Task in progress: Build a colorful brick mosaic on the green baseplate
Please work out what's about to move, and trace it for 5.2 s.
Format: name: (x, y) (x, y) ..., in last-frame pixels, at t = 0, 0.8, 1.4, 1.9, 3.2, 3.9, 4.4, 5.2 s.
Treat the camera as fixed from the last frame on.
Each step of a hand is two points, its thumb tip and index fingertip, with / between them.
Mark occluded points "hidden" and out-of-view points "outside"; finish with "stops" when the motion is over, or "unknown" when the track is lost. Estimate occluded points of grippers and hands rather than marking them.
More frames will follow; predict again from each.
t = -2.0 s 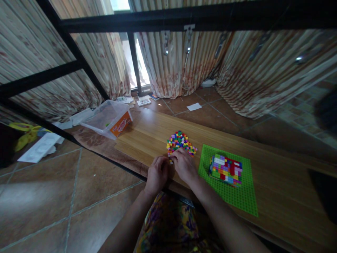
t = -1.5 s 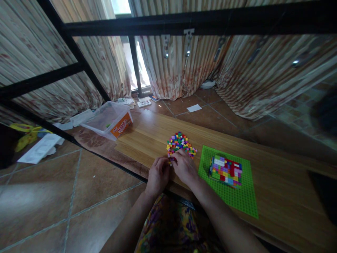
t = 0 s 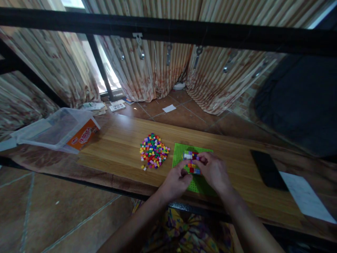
left hand: (191, 177)/(194, 163) (198, 173)/(202, 163) (200, 177)/(198, 159) (200, 177)/(198, 160) (148, 169)/(149, 170) (150, 161)/(153, 161) (153, 159)/(153, 161) (193, 155)/(190, 156)
right hand: (195, 158)/(197, 160) (197, 160)/(197, 158) (199, 157)/(199, 157) (200, 156)/(200, 156) (227, 178)/(226, 177) (224, 179)/(223, 177) (224, 178)/(222, 177) (223, 177)/(220, 176)

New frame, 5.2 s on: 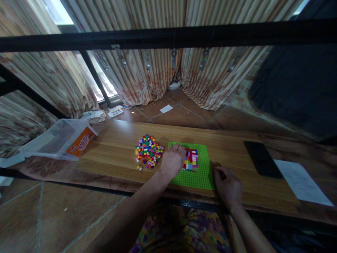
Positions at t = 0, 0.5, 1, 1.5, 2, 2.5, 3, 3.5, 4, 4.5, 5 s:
left hand: (185, 152)/(182, 154) (186, 153)/(185, 155) (185, 154)/(186, 156) (183, 154)/(185, 156) (188, 158)/(186, 160) (189, 153)/(189, 156) (187, 152)/(188, 154) (187, 152)/(187, 154) (185, 152)/(182, 148) (187, 152)/(182, 147) (169, 149)/(168, 146)

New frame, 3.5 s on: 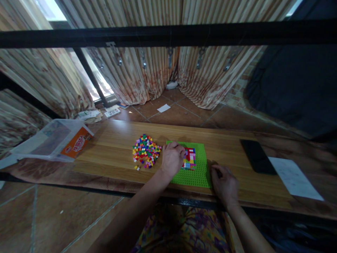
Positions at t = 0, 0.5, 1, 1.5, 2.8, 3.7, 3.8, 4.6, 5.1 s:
yellow brick: (136, 168) (136, 168) (136, 168) (136, 168) (144, 163) (184, 151) (185, 152) hidden hidden
left hand: (184, 152)/(185, 153) (182, 151)/(180, 147) (185, 151)/(179, 146) (167, 149)/(165, 146) (147, 164)/(149, 162) (183, 151)/(186, 151) (184, 151)/(186, 152) (182, 152)/(185, 150) (185, 154)/(185, 154)

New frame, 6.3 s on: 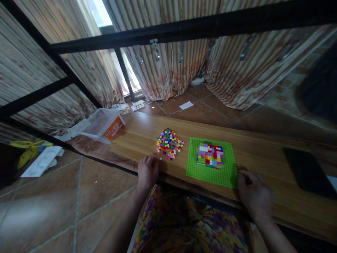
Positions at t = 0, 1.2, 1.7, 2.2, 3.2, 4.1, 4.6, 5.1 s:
white brick: (161, 159) (212, 149) (213, 149) hidden hidden hidden hidden hidden
small red brick: hidden hidden hidden hidden hidden (165, 153) (183, 152) (209, 150)
left hand: (156, 162)/(158, 159) (211, 149)/(212, 152) (212, 149)/(213, 152) (211, 152)/(213, 153) (170, 154)/(173, 151) (163, 153)/(166, 152) (183, 153)/(188, 149) (209, 150)/(212, 151)

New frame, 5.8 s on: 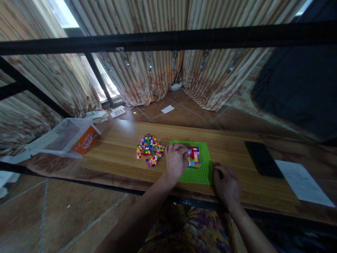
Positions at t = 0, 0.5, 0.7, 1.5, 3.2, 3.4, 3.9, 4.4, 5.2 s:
small pink brick: hidden hidden hidden hidden hidden hidden (149, 166) (181, 164) (195, 155)
left hand: (186, 153)/(189, 153) (187, 157)/(189, 155) (187, 157)/(189, 155) (119, 158)/(117, 151) (124, 149)/(124, 146) stops

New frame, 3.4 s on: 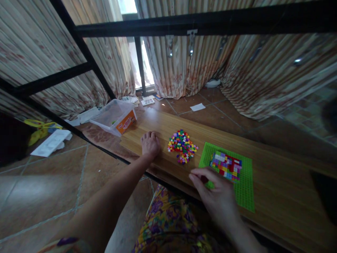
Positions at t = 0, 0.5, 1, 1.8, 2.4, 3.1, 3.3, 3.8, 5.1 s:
small pink brick: hidden (180, 161) (222, 171) (237, 166) (235, 164) hidden hidden hidden hidden
small magenta brick: hidden hidden hidden hidden hidden hidden hidden (186, 161) (242, 170)
right hand: (192, 171)/(190, 167) (183, 164)/(179, 163) (226, 175)/(221, 171) (239, 167)/(235, 165) (237, 163)/(239, 163) (230, 167)/(228, 164) (194, 171)/(190, 169) (187, 162)/(183, 161) (244, 169)/(245, 164)

